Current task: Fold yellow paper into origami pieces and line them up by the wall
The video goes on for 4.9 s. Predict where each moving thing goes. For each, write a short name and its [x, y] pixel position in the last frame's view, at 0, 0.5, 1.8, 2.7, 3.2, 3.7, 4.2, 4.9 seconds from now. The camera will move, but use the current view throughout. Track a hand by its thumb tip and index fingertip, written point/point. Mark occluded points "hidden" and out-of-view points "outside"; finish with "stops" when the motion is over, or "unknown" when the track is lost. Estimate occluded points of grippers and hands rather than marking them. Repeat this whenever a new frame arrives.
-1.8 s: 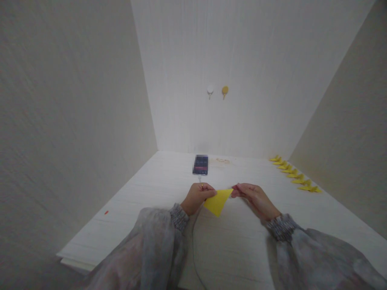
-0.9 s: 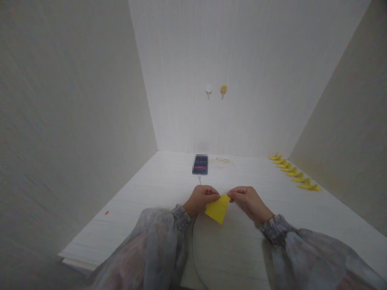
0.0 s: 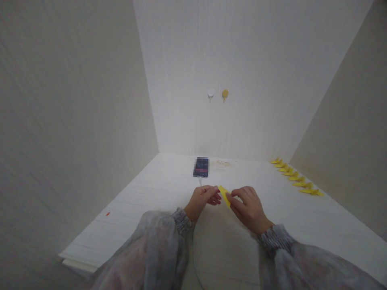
yellow origami paper: [224, 195] [225, 200] [222, 205] [220, 210] [220, 210] [221, 210] [218, 206] [217, 202]
left hand: [216, 187]/[219, 194] [220, 197]/[220, 200] [218, 196]/[220, 202] [220, 199]/[220, 202] [220, 199]/[221, 202] [222, 200]/[221, 202] [218, 197]/[217, 199] [215, 195]/[214, 197]
right hand: [231, 200]/[225, 197] [229, 195]/[229, 183] [229, 201]/[223, 201] [223, 200]/[219, 202] [222, 201]/[222, 204] [222, 201]/[223, 204] [226, 198]/[224, 205] [232, 194]/[234, 200]

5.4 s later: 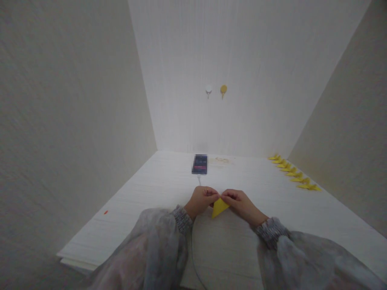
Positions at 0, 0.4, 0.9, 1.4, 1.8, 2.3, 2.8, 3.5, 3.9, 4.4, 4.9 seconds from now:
yellow origami paper: [219, 206] [217, 200] [221, 198] [223, 201] [223, 201] [222, 195] [221, 186] [216, 183] [217, 184] [218, 186] [224, 191]
left hand: [222, 196]/[221, 198] [216, 192]/[215, 193] [218, 190]/[218, 192] [216, 186]/[219, 196] [220, 190]/[220, 199] [217, 188]/[216, 192] [223, 192]/[218, 188] [219, 187]/[217, 186] [219, 188]/[218, 185] [218, 189]/[218, 185] [222, 195]/[220, 184]
right hand: [221, 197]/[221, 202] [228, 193]/[228, 198] [222, 194]/[222, 196] [223, 197]/[224, 199] [222, 197]/[222, 198] [223, 195]/[222, 196] [223, 194]/[225, 201] [220, 197]/[221, 195] [222, 195]/[222, 194] [223, 193]/[221, 192] [224, 195]/[220, 189]

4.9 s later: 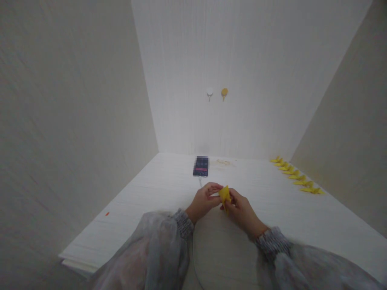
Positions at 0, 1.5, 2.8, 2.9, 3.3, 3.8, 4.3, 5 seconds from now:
yellow origami paper: [225, 195] [230, 205] [225, 200] [225, 200] [223, 203] [224, 204] [225, 207] [220, 201]
left hand: [223, 199]/[221, 188] [224, 196]/[225, 200] [219, 190]/[221, 193] [220, 190]/[222, 193] [221, 192]/[224, 196] [223, 195]/[224, 198] [223, 195]/[225, 199] [216, 191]/[218, 194]
right hand: [225, 200]/[221, 193] [227, 202]/[225, 198] [233, 192]/[226, 191] [232, 190]/[224, 191] [226, 193]/[225, 196] [225, 195]/[224, 196] [225, 195]/[224, 199] [229, 191]/[227, 194]

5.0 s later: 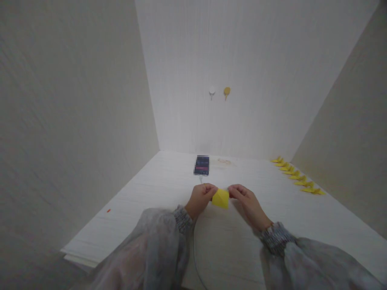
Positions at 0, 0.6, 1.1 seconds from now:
yellow origami paper: [221, 198] [226, 202] [225, 206]
left hand: [217, 189]/[219, 192] [227, 199]/[226, 199] [225, 199]/[223, 200]
right hand: [230, 189]/[228, 192] [228, 193]/[227, 197] [225, 195]/[224, 199]

